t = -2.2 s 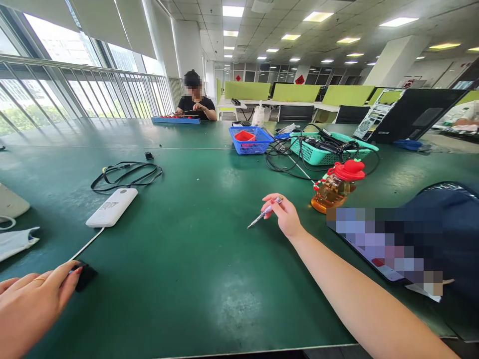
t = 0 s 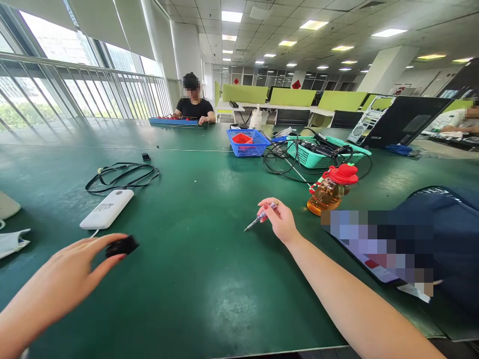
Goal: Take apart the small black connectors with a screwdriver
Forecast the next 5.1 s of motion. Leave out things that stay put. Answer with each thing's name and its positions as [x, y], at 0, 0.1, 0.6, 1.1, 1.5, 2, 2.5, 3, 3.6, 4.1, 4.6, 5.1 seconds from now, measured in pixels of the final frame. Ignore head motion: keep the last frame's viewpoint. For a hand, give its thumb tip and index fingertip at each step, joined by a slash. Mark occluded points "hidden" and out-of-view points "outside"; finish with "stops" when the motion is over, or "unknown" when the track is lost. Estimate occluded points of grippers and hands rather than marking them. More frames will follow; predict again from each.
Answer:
small silver screwdriver: [260, 216] [260, 216] [249, 223] [245, 229] [245, 229] [244, 231] [253, 214] [254, 210] [254, 210] [253, 211] [252, 225] [250, 227]
small black connector housing: [122, 246] [162, 232] [233, 215] stops
left hand: [137, 248]/[140, 234] [166, 240]/[167, 227] [232, 217]/[235, 207] stops
right hand: [264, 204]/[259, 206] [262, 207]/[257, 209] [248, 225]/[244, 225] [245, 232]/[240, 233] [243, 234]/[240, 234] [242, 236]/[240, 237] [252, 215]/[251, 215] [257, 204]/[256, 207] [258, 202]/[257, 206] [257, 205]/[256, 208] [252, 226]/[247, 226] [251, 229]/[245, 230]

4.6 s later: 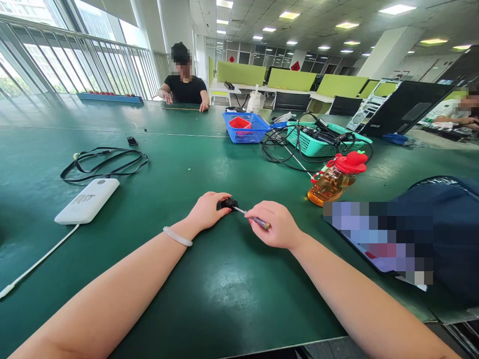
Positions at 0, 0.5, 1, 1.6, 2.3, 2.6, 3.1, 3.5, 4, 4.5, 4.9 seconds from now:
small silver screwdriver: [252, 217] [251, 220] [249, 221] [250, 221] [251, 220] [251, 218] [262, 201] [262, 202] [262, 204] [262, 207] [274, 202]
small black connector housing: [227, 204] [227, 204] [226, 204] [227, 204] [227, 203] [227, 205] [232, 211] [233, 214] [236, 217] [233, 214] [231, 208]
left hand: [229, 208]/[231, 197] [229, 208]/[232, 197] [229, 209]/[231, 197] [229, 209]/[231, 197] [229, 209]/[232, 199] [229, 209]/[232, 199] [234, 216]/[238, 205] [235, 219]/[241, 209] [238, 224]/[243, 212] [237, 220]/[243, 209] [233, 212]/[236, 202]
right hand: [253, 219]/[247, 219] [252, 222]/[245, 223] [249, 224]/[244, 225] [249, 223]/[245, 226] [251, 222]/[247, 225] [251, 220]/[247, 223] [267, 195]/[264, 199] [266, 195]/[266, 198] [266, 195]/[265, 200] [268, 195]/[269, 201] [274, 195]/[273, 202]

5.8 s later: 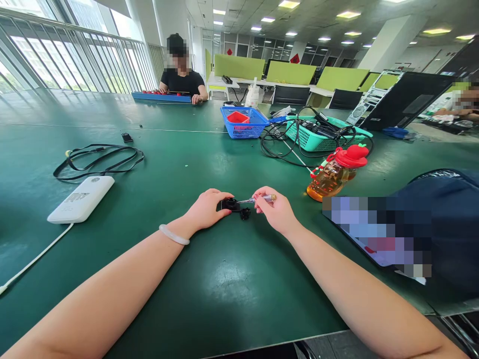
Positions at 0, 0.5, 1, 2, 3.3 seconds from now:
small silver screwdriver: [257, 199] [247, 216] [249, 204] [276, 197] [270, 198]
left hand: [230, 210]/[234, 198] [232, 213]/[234, 197] [231, 211]/[234, 198] [217, 195]/[221, 191] [240, 218]/[242, 205]
right hand: [255, 195]/[254, 201] [245, 217]/[243, 220] [250, 200]/[247, 203] [281, 178]/[276, 194] [276, 181]/[271, 194]

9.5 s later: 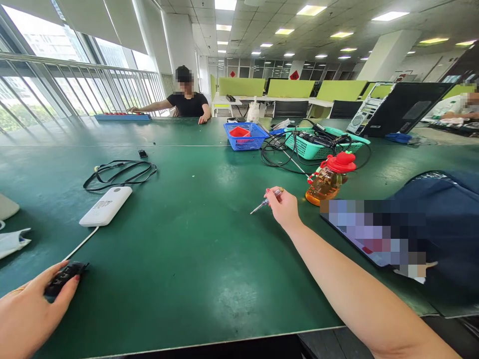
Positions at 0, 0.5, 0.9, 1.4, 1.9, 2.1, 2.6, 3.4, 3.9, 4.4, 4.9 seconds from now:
small silver screwdriver: [266, 202] [264, 202] [260, 207] [251, 209] [243, 222] [243, 224] [242, 232] [240, 229] [243, 226] stops
right hand: [266, 190]/[265, 199] [264, 191]/[263, 202] [256, 202]/[259, 211] [248, 211]/[246, 211] [240, 225]/[239, 226] [240, 226]/[239, 227] [237, 240]/[239, 237] [234, 243]/[236, 233] [236, 237]/[237, 230] [237, 233]/[239, 231] [237, 229]/[239, 230]

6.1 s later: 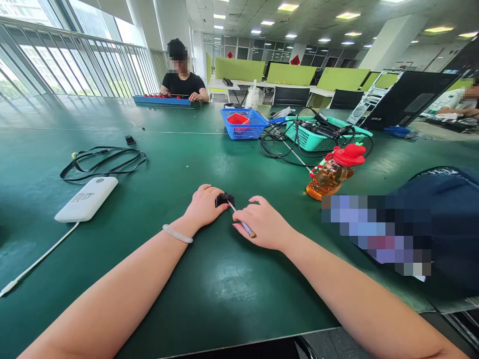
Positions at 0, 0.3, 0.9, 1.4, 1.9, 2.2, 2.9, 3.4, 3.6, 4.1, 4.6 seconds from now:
small silver screwdriver: [241, 219] [242, 219] [244, 215] [251, 204] [259, 196] [259, 195] [260, 194] [260, 195] [261, 195] [260, 199] [268, 200]
small black connector housing: [225, 200] [224, 200] [224, 200] [224, 200] [231, 207] [233, 210] stops
left hand: [226, 204]/[225, 196] [226, 204]/[224, 196] [227, 204]/[224, 196] [227, 204]/[225, 195] [235, 214]/[233, 203] [237, 221]/[235, 207] stops
right hand: [237, 224]/[238, 224] [236, 222]/[238, 224] [239, 221]/[240, 221] [244, 208]/[242, 208] [257, 189]/[255, 191] [257, 187]/[266, 180] [266, 182]/[269, 186] [268, 182]/[271, 188] [269, 182]/[273, 187] [267, 183]/[271, 189] [273, 186]/[276, 191]

